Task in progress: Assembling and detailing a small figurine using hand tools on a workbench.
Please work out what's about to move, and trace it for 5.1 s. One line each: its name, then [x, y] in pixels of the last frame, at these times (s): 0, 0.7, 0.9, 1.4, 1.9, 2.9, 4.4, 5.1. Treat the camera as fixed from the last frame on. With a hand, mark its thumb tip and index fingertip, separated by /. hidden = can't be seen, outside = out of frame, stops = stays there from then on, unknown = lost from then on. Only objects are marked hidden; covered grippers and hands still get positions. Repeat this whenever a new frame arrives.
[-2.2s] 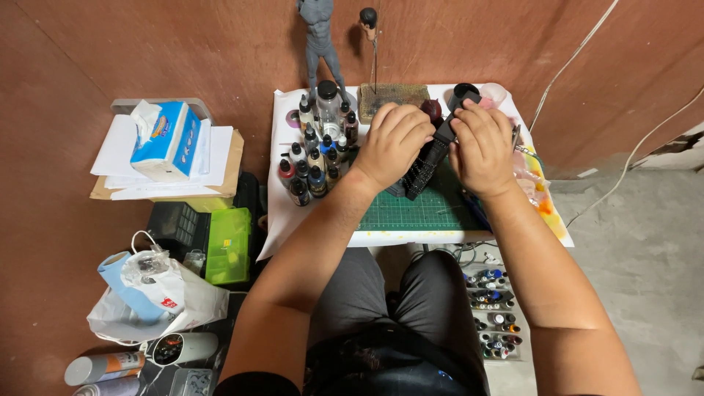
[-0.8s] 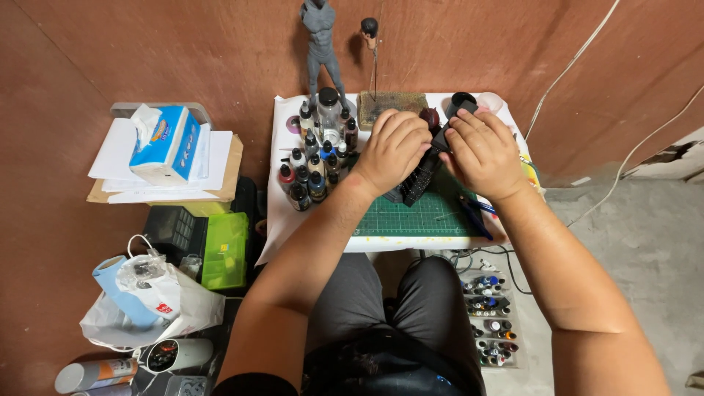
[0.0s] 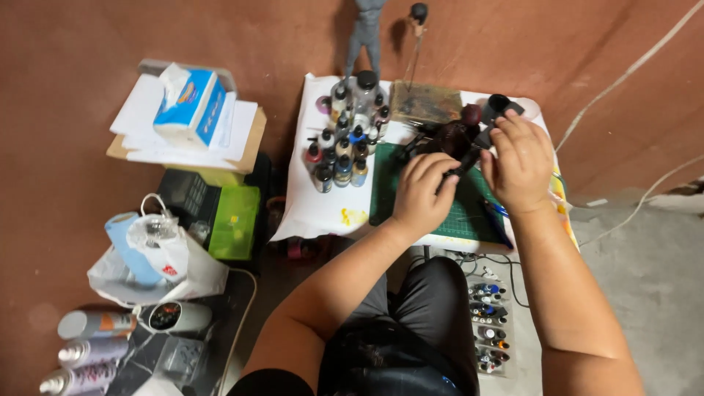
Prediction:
dark red figurine on black wall base: [462, 145] [467, 148] [464, 150] [460, 147] [471, 148] [477, 153] [476, 158] [475, 160]
thin metal chain: hidden hidden [453, 174] [452, 177] [472, 164] [477, 164] [469, 173] [469, 175]
left hand: [456, 175]/[458, 165] [449, 160]/[466, 134] [434, 157]/[458, 131] [429, 184]/[441, 172] [465, 216]/[482, 205] [455, 186]/[446, 144] [422, 166]/[439, 161] [416, 160]/[433, 150]
right hand: [479, 150]/[491, 128] [482, 154]/[492, 132] [482, 155]/[492, 132] [490, 154]/[499, 131] [524, 154]/[524, 133] [543, 143]/[535, 129] [547, 140]/[542, 126] [546, 140]/[541, 126]

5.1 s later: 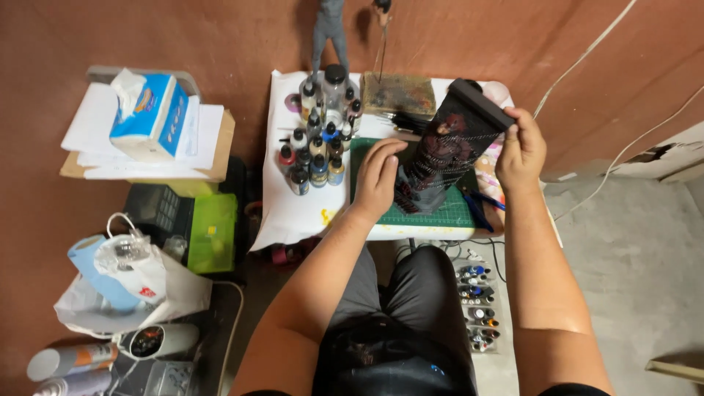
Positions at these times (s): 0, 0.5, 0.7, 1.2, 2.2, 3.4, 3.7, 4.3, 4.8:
dark red figurine on black wall base: [449, 148] [470, 159] [467, 167] [469, 153] [458, 149] [457, 144] [447, 143] [439, 144] [446, 144]
left hand: [390, 154]/[406, 143] [499, 147]/[515, 112] [501, 142]/[512, 110] [488, 145]/[494, 125] [454, 129]/[470, 118] [444, 140]/[442, 134] [425, 136]/[420, 130] stops
right hand: [516, 123]/[509, 109] [515, 124]/[508, 109] [510, 125]/[503, 111] [481, 144]/[485, 130] [461, 135]/[465, 127] [470, 133]/[466, 125] [503, 129]/[523, 113] [448, 152]/[481, 127] [463, 147]/[466, 147]

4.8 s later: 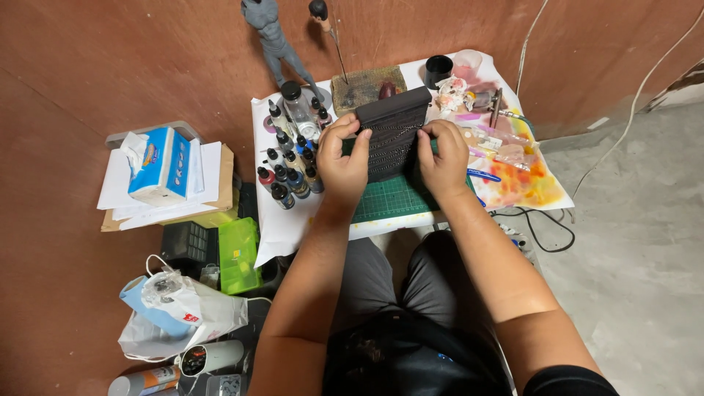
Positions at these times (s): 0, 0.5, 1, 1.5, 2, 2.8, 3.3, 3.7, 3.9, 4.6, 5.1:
thin metal chain: [394, 142] [391, 142] [389, 144] [386, 144] [388, 143] [377, 142] [377, 144] [375, 138] [377, 137] [393, 141] [395, 141]
right hand: [420, 130]/[424, 129] [431, 123]/[434, 129] [435, 112]/[441, 107] [439, 109]/[444, 104] [441, 108]/[449, 103] [391, 138]/[395, 128] [393, 135]/[396, 135] [387, 135]/[398, 138] [393, 136]/[399, 138] [403, 161]/[414, 149] [416, 168]/[425, 153]

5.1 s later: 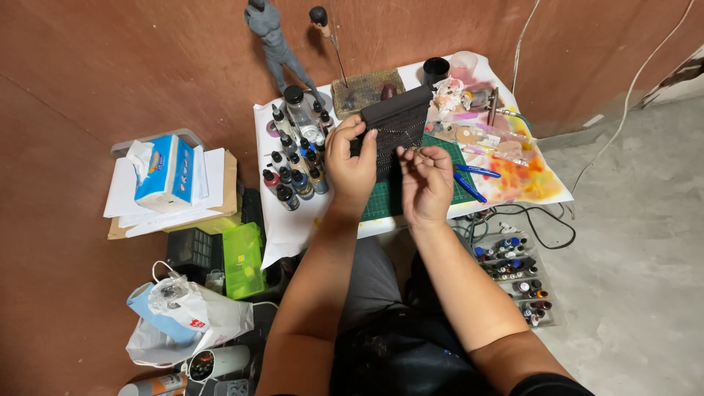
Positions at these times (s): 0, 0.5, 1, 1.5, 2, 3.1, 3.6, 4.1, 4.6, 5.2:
dark red figurine on black wall base: [394, 130] [392, 127] [393, 123] [394, 126] [395, 130] [383, 134] [373, 139] [374, 137] [374, 136] [388, 131]
left hand: [371, 131]/[363, 128] [371, 131]/[363, 127] [371, 130]/[363, 128] [372, 130]/[364, 127] [370, 128]/[362, 126] [371, 127]/[360, 124] [369, 127]/[354, 119] [365, 127]/[350, 113] [368, 123]/[359, 110] [370, 115]/[368, 105]
right hand: [417, 165]/[426, 150] [426, 151]/[433, 135] [414, 149]/[420, 132] [399, 161]/[403, 153] [380, 206]/[377, 204] [385, 126]/[387, 124] [382, 115]/[383, 118] [376, 118]/[382, 117] [380, 114]/[384, 113] [451, 107]/[453, 100]

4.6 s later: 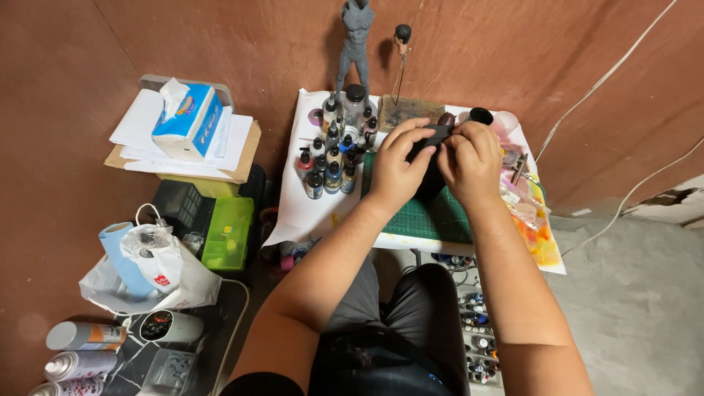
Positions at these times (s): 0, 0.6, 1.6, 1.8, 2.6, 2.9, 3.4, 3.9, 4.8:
dark red figurine on black wall base: [433, 158] [447, 158] [458, 166] [457, 166] [456, 168] [458, 166] [453, 172] [447, 172] [438, 175]
thin metal chain: hidden [451, 155] [452, 171] [455, 172] [468, 176] [468, 175] [456, 179] [441, 182] [431, 186]
left hand: [433, 145]/[433, 130] [436, 138]/[439, 129] [442, 135]/[452, 122] [440, 135]/[451, 123] [439, 134]/[448, 122] [444, 133]/[451, 123] [442, 130]/[451, 122] [438, 130]/[448, 121] [430, 128]/[448, 122]
right hand: [446, 141]/[450, 142] [506, 157]/[511, 152] [452, 184]/[478, 168] [465, 182]/[477, 171] [467, 180]/[470, 179] [471, 173]/[472, 173] [468, 176]/[468, 168] [460, 181]/[462, 177] [465, 173]/[466, 169]

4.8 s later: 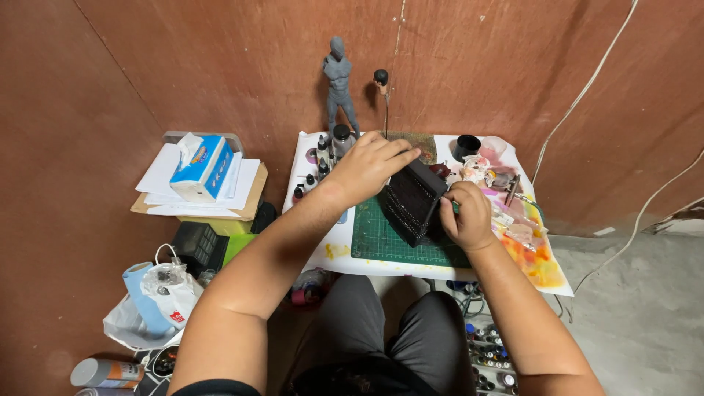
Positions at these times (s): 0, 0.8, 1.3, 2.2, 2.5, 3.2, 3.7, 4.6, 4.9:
dark red figurine on black wall base: [414, 201] [420, 202] [422, 202] [425, 197] [422, 198] [424, 188] [424, 176] [429, 184] [428, 185]
thin metal chain: [407, 212] [414, 209] [419, 203] stops
left hand: [402, 159]/[417, 152] [398, 167]/[424, 159] [402, 170]/[424, 160] [412, 170]/[421, 157] [412, 169]/[419, 156] [417, 163]/[412, 162] [435, 163]/[420, 154] [419, 150]/[411, 153] [405, 145]/[399, 133]
right hand: [444, 198]/[446, 194] [452, 201]/[456, 198] [448, 195]/[466, 188] [455, 182]/[472, 165] [451, 186]/[456, 176] [437, 187]/[442, 181] [425, 178]/[431, 172] [399, 243]/[406, 238] [471, 256]/[477, 247]

